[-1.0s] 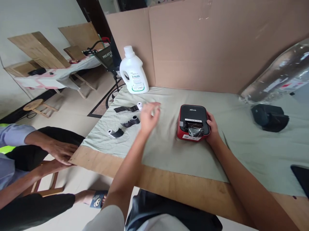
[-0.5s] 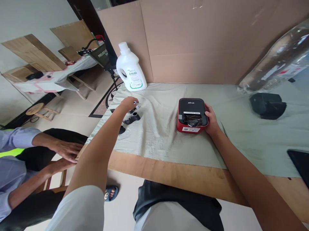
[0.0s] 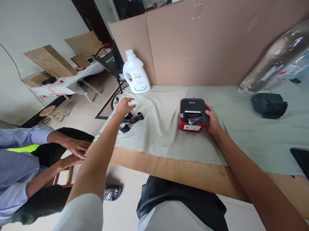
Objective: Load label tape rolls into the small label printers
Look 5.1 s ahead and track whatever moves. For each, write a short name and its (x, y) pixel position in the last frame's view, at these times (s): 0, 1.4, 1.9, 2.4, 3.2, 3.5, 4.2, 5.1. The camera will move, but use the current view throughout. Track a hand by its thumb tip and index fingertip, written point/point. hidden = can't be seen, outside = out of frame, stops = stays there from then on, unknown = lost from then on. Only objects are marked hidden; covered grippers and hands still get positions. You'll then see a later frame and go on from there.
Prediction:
red and black label printer: (193, 115) (141, 95) stops
small black label printer: (269, 105) (269, 105) (269, 105) (269, 105) (268, 105) (245, 107) (194, 111) (190, 114)
black label tape roll: hidden (131, 111) (124, 108) (116, 104) (131, 112) stops
left hand: (136, 106)/(135, 101) (131, 93)/(135, 96) unknown
right hand: (204, 110)/(202, 103) (143, 100)/(148, 90) (230, 121)/(239, 115) (257, 121)/(265, 121) (260, 112)/(304, 100) unknown

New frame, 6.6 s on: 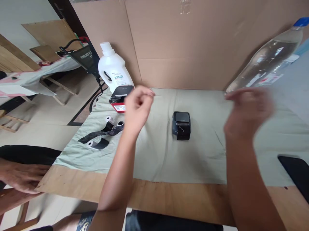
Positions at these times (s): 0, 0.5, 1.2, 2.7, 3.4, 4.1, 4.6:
black label tape roll: hidden hidden hidden hidden hidden (140, 124) (123, 137)
right hand: (236, 98)/(229, 99) (191, 111)/(190, 107) stops

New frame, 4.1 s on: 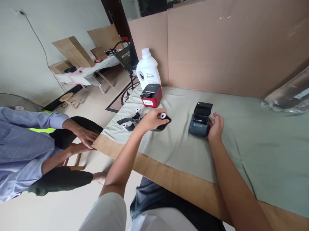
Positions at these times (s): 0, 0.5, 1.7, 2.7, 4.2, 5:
black label tape roll: (138, 112) (139, 114) (199, 117) (199, 120) hidden hidden
black label tape roll: (163, 117) (147, 125) stops
left hand: (169, 120)/(165, 118) (146, 118)/(142, 112) (202, 129)/(189, 113) (204, 139)/(199, 124) (200, 143)/(202, 143) (201, 142)/(203, 143)
right hand: (217, 115)/(215, 114) (216, 115)/(215, 114) (205, 120)/(198, 116) (203, 119)/(199, 117) (203, 122)/(205, 120) (202, 123)/(203, 115)

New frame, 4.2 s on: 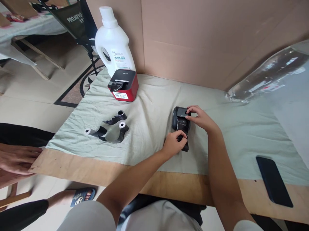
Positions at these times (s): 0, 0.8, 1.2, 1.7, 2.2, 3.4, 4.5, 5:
left hand: (184, 139)/(186, 140) (185, 139)/(186, 140) (185, 140)/(186, 141) (185, 140)/(188, 141) (185, 140)/(187, 140) (185, 140)/(188, 141) (172, 120)/(170, 115) (171, 120)/(170, 116)
right hand: (186, 118)/(186, 115) (184, 118)/(183, 109) (183, 120)/(173, 109) (178, 119)/(171, 112) (183, 118)/(180, 107) (171, 116)/(175, 110) (186, 118)/(186, 108) (186, 118)/(186, 108)

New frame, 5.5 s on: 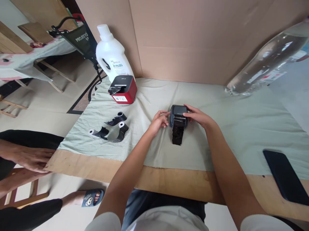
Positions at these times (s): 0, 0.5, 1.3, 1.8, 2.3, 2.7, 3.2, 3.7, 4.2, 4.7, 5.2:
red and black label printer: (123, 89) (123, 89) (123, 89) (123, 89) (123, 89) (123, 89) (123, 90) (146, 83) (188, 114) (185, 114) (181, 113)
small black label printer: (179, 117) (179, 117) (182, 117) (233, 104) (245, 108) (255, 108) (248, 106) stops
left hand: (167, 119)/(166, 114) (170, 124)/(170, 117) (174, 130)/(176, 113) (229, 116)/(232, 102) (242, 115)/(242, 101) (204, 99)/(206, 93) (111, 85)/(115, 89) unknown
right hand: (182, 114)/(182, 105) (182, 114)/(182, 105) (192, 116)/(188, 111) (255, 101)/(243, 101) (269, 99)/(258, 104) (249, 97)/(248, 92) (125, 101)/(134, 86) (145, 98)/(158, 79) (187, 127)/(200, 111) (184, 128)/(197, 112) (182, 128)/(193, 112)

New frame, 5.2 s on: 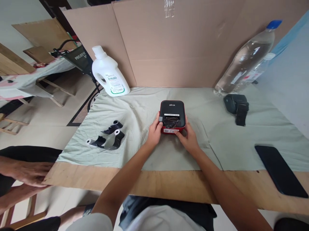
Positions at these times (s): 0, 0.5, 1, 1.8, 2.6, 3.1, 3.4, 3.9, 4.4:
black label tape roll: hidden hidden hidden hidden (171, 119) (172, 118) (168, 113) (117, 103) (113, 110)
left hand: (161, 121)/(160, 112) (162, 123)/(163, 117) (162, 123)/(162, 120) (162, 124)/(163, 119) (162, 124)/(163, 119) (163, 124)/(163, 119) (164, 124)/(163, 118) (167, 126)/(166, 118) (167, 124)/(165, 117)
right hand: (175, 131)/(184, 115) (174, 132)/(183, 115) (175, 131)/(182, 116) (178, 129)/(183, 115) (184, 103)/(181, 101) (174, 117)/(172, 115) (174, 115)/(172, 114) (120, 104)/(123, 103) (117, 112)/(114, 107)

